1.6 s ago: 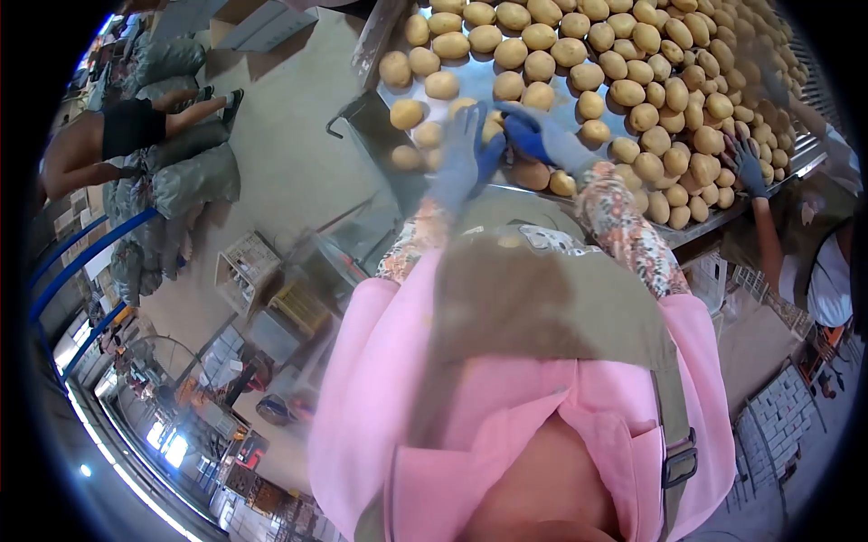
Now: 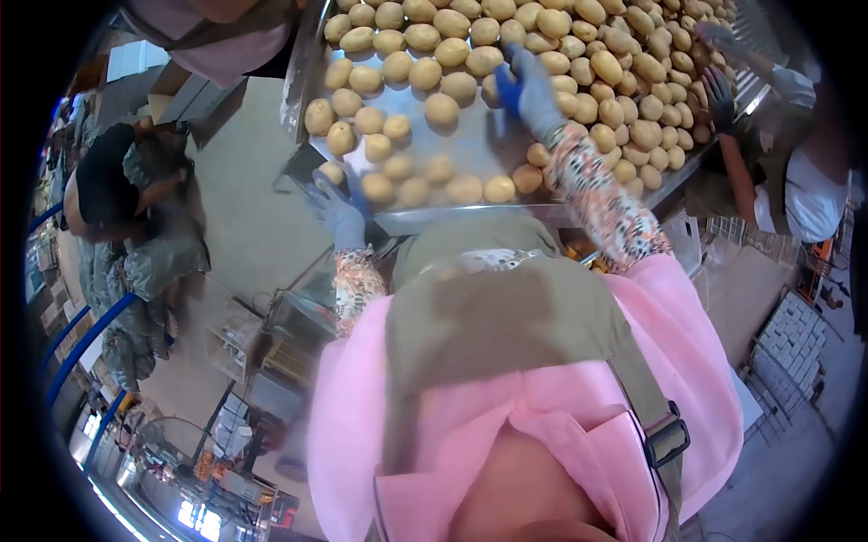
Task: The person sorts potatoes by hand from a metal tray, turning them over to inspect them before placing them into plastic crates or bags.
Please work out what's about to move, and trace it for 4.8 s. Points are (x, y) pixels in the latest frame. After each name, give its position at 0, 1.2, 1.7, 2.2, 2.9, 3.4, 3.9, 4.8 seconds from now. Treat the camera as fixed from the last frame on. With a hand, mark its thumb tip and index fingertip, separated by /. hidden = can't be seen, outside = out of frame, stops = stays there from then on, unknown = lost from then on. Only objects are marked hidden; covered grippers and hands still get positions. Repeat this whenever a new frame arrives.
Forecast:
oval yellow potato: hidden hidden (415, 190) (391, 164) (411, 180) (408, 198) hidden hidden
round yellow potato: hidden hidden hidden hidden (493, 121) (493, 121) (495, 120) (525, 159)
left hand: (356, 181)/(318, 173) (489, 148)/(489, 135) (411, 176)/(425, 171) (398, 167)/(403, 141) (396, 188)/(413, 161) (409, 189)/(419, 175) (452, 168)/(442, 150) (467, 181)/(448, 135)
right hand: (501, 70)/(501, 61) (484, 102)/(491, 88) (471, 119)/(467, 108) (437, 85)/(438, 58) (497, 159)/(497, 149) (511, 138)/(505, 120) (492, 132)/(488, 108) (550, 147)/(514, 140)

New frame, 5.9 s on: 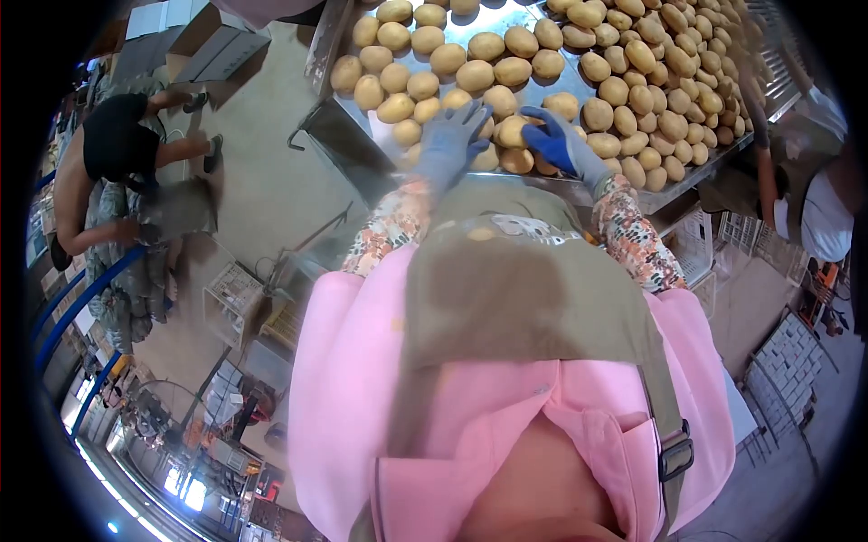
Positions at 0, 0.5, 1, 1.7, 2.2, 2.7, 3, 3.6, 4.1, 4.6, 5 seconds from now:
large yellow potato: (479, 125) (461, 123) (477, 141) (511, 158) (514, 156) (535, 133) (542, 127) (566, 135) (583, 142) (592, 155) (598, 170)
left hand: (486, 143)/(486, 111) (464, 132)/(449, 114) (440, 116)/(489, 122) (493, 145)/(503, 153) (499, 181)/(488, 125) (489, 146)/(483, 116) (434, 149)/(421, 126) (413, 124)/(400, 99) (400, 164)/(374, 137) (496, 151)/(499, 118) (453, 156)/(444, 122)
right hand: (527, 131)/(528, 112) (511, 151)/(517, 124) (475, 176)/(476, 112) (508, 195)/(504, 125) (509, 193)/(512, 123) (511, 147)/(539, 102) (527, 140)/(547, 101) (468, 149)/(466, 121) (575, 164)/(560, 131) (628, 158)/(593, 123) (595, 181)/(610, 157)

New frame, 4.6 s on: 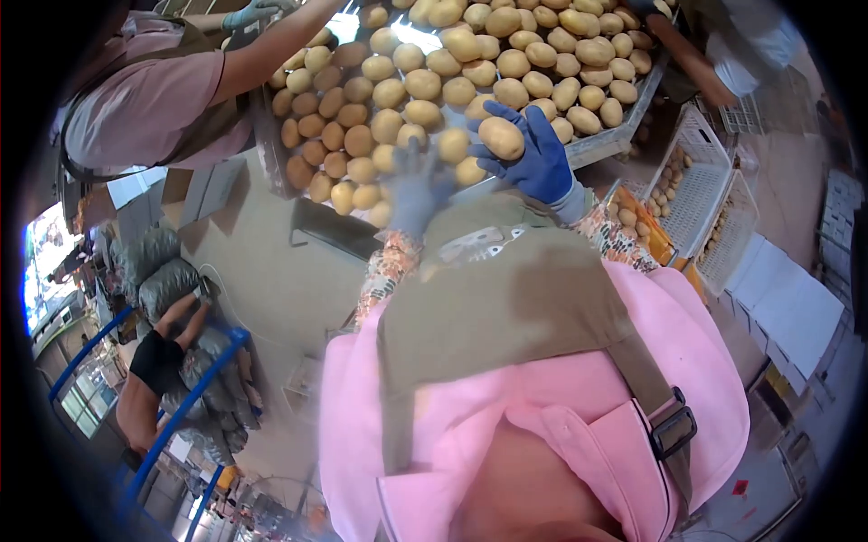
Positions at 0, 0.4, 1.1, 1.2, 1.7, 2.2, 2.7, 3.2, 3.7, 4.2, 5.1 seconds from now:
large tan potato: hidden hidden hidden hidden hidden hidden hidden (450, 33) (464, 53) (527, 80) hidden
left hand: (443, 175)/(432, 146) (412, 199)/(390, 175) (415, 188)/(382, 169) (428, 185)/(406, 160) (435, 218)/(420, 192) (411, 197)/(378, 187) (436, 193)/(400, 194) (429, 219)/(408, 206) (410, 204)/(399, 195) (447, 150)/(450, 137) (365, 224)/(338, 216)
right hand: (530, 119)/(489, 106) (517, 159)/(519, 127) (608, 187)/(610, 175) (575, 149)/(567, 130) (447, 181)/(430, 182) (423, 196)/(408, 198) (466, 32)/(456, 21) (449, 38)/(453, 22) (449, 68)/(452, 38) (498, 99)/(528, 53) (605, 172)/(597, 163)

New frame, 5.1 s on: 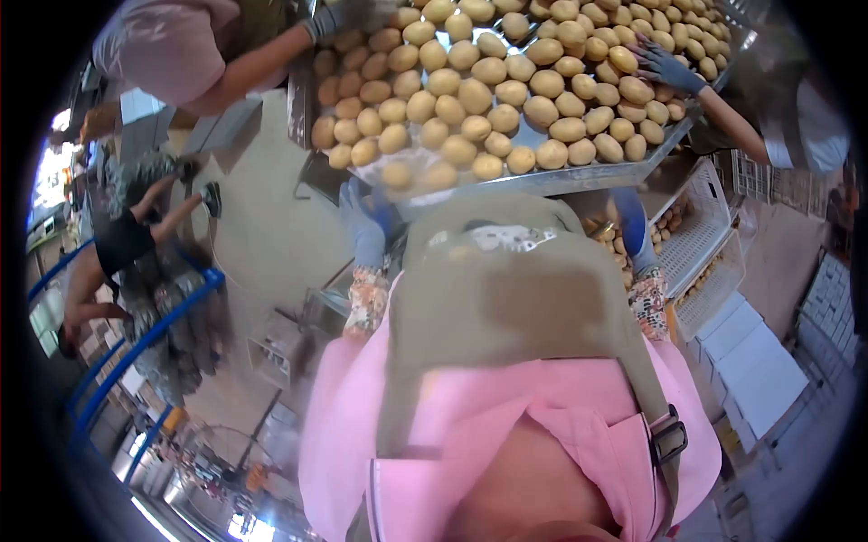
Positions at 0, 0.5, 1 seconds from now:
left hand: (378, 192)/(353, 178) (464, 164)/(447, 133) (378, 166)/(348, 154)
right hand: (619, 201)/(613, 191) (471, 157)/(458, 146) (456, 183)/(444, 168)

